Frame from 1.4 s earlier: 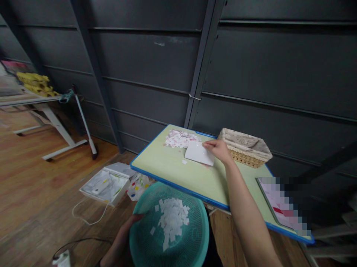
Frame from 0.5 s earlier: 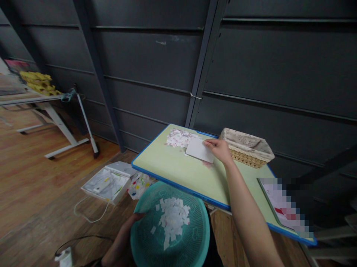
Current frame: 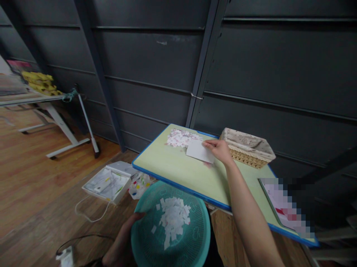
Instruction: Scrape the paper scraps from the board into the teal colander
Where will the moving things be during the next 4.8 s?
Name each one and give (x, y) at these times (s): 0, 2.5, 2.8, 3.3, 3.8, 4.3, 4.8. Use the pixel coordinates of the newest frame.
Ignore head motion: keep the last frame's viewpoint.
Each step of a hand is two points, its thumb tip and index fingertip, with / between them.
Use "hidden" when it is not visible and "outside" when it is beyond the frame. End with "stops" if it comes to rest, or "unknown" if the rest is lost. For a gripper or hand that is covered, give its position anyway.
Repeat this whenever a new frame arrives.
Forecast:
white plastic scraper: (200, 151) (191, 150) (187, 151) (187, 155) (189, 153) (193, 152) (189, 156)
small white paper scraps: hidden (179, 157) (176, 158) (175, 163) stops
right hand: (204, 143)/(202, 144) (197, 146)/(193, 146) (193, 147)/(190, 148) (193, 147)/(190, 149) (194, 147)/(190, 148) (198, 145)/(194, 146) (194, 148)/(191, 149)

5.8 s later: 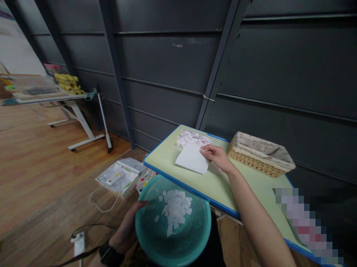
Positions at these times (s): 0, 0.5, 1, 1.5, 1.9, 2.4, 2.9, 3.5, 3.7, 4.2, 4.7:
teal colander: (173, 220) (175, 220) (175, 221) (176, 222) (176, 222) (176, 223) (178, 223) stops
white plastic scraper: (193, 159) (198, 159) (208, 153) (207, 154) (211, 152) (213, 153) (207, 158) (199, 166) (212, 146) (220, 148) (211, 147)
left hand: (151, 204)/(155, 203) (153, 202)/(157, 198) (153, 203)/(158, 201) (154, 204)/(159, 200) (155, 204)/(160, 204) (155, 204)/(161, 204) (156, 204)/(162, 204) (156, 205)/(160, 208) (156, 206)/(162, 205) (156, 208)/(161, 207) (157, 210)/(162, 212)
right hand: (201, 152)/(200, 154) (206, 149)/(205, 152) (214, 145)/(211, 146) (213, 146)/(209, 147) (216, 145)/(213, 146) (219, 146)/(215, 147) unknown

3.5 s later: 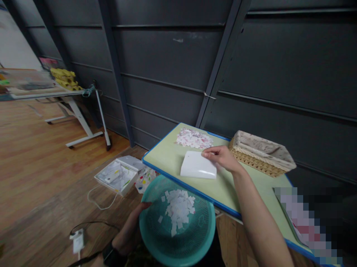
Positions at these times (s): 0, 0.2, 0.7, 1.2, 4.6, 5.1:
white plastic scraper: (199, 165) (212, 145) (220, 147) (211, 145) (220, 145) (219, 151)
left hand: (155, 204)/(159, 206) (155, 204)/(161, 204) (155, 207)/(160, 206) (155, 208)/(161, 210) (157, 216)/(157, 215) unknown
right hand: (203, 154)/(202, 156) (219, 140)/(218, 142) (227, 144)/(226, 144) (216, 146)/(213, 146) (227, 148)/(225, 148) (226, 151)/(225, 151)

